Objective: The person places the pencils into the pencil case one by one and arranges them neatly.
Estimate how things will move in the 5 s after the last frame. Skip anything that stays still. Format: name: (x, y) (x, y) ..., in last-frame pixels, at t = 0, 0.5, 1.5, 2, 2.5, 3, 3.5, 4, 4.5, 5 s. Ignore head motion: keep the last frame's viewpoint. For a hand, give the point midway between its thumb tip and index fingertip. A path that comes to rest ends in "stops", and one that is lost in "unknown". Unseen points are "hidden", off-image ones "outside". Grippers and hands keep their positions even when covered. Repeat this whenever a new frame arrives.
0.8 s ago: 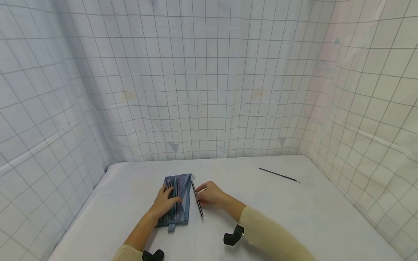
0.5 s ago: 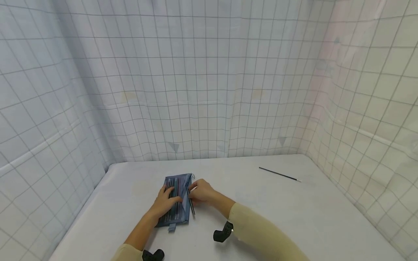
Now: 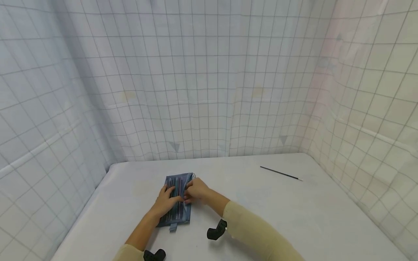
right hand: (179, 189) (181, 187) (198, 178) (211, 175) (220, 173) (234, 168) (252, 164) (269, 166) (277, 175) (275, 175)

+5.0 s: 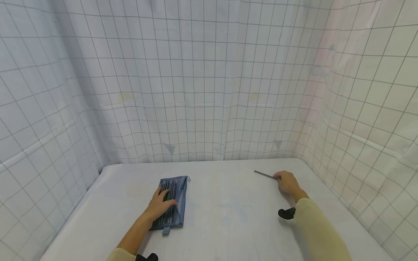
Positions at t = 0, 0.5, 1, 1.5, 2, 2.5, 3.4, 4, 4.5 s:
thin black paintbrush-like pencil: (274, 178) (273, 175) (264, 170) (254, 172) (239, 175) (226, 180) (205, 191) (194, 199) (186, 201)
right hand: (270, 179) (269, 176) (260, 172) (248, 172) (233, 175) (220, 180) (198, 190) (187, 199) (178, 198)

